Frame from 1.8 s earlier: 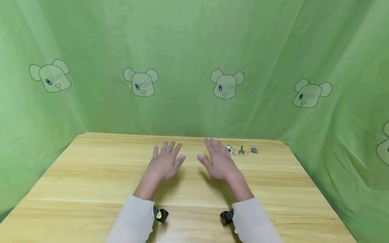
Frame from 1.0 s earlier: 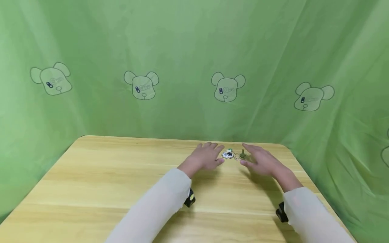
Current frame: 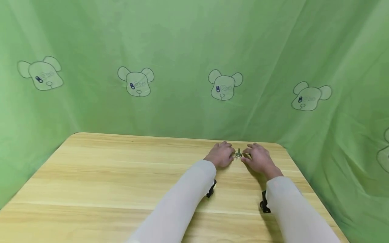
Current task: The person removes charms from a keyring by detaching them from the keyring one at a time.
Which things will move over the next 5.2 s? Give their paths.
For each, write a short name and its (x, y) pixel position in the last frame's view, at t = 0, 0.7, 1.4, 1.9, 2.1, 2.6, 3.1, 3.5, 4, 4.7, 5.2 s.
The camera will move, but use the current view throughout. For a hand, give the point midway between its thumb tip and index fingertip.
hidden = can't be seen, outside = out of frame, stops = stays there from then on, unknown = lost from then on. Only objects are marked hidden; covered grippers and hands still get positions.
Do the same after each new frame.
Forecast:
keyring with key and white and green charms: (238, 155) (238, 154) (239, 150) (229, 148) (225, 148) (213, 144) (202, 145) (194, 147) (191, 151) (189, 154) (193, 152)
blue charm with small ring: hidden hidden hidden (233, 146) (228, 144) (217, 145) (208, 149) (200, 154) (197, 157) (195, 160) (199, 155)
left hand: (243, 154) (243, 155) (245, 149) (239, 140) (235, 137) (223, 131) (214, 131) (206, 133) (202, 138) stops
right hand: (251, 155) (250, 154) (248, 145) (242, 138) (240, 137) (229, 134) (218, 134) (209, 138) (207, 140) (204, 143) (207, 139)

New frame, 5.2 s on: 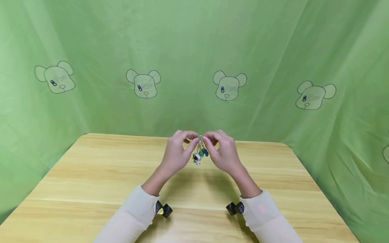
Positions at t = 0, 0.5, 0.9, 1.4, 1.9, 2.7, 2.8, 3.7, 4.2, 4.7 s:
keyring with key and white and green charms: (199, 150) (193, 149) (191, 150) (189, 148) (189, 149) (192, 148) (191, 148) (192, 150) (198, 154) (197, 152)
blue charm with small ring: (205, 153) (199, 156) (196, 156) (195, 157) (194, 151) (199, 153) (199, 153) (198, 152) (202, 152) (203, 152)
left hand: (208, 138) (203, 136) (201, 136) (200, 135) (199, 134) (199, 135) (199, 135) (199, 137) (203, 138) (206, 138)
right hand: (212, 138) (208, 140) (206, 142) (203, 144) (203, 145) (211, 142) (211, 142) (211, 140) (213, 137) (213, 136)

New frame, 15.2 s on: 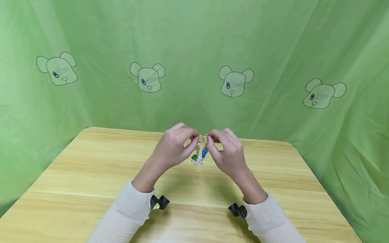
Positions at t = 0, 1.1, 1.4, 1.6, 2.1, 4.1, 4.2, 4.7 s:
blue charm with small ring: (204, 153) (203, 152) (203, 152) (204, 154) (201, 166) stops
right hand: (219, 137) (219, 136) (217, 136) (213, 140) (211, 154) (214, 150) (215, 149) (213, 139)

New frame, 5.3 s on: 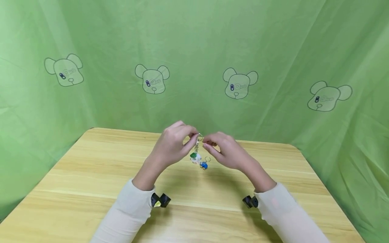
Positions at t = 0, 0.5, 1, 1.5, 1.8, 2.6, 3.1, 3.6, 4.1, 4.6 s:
right hand: (213, 144) (210, 146) (207, 145) (211, 145) (211, 145) (215, 146) (219, 144) (221, 144) stops

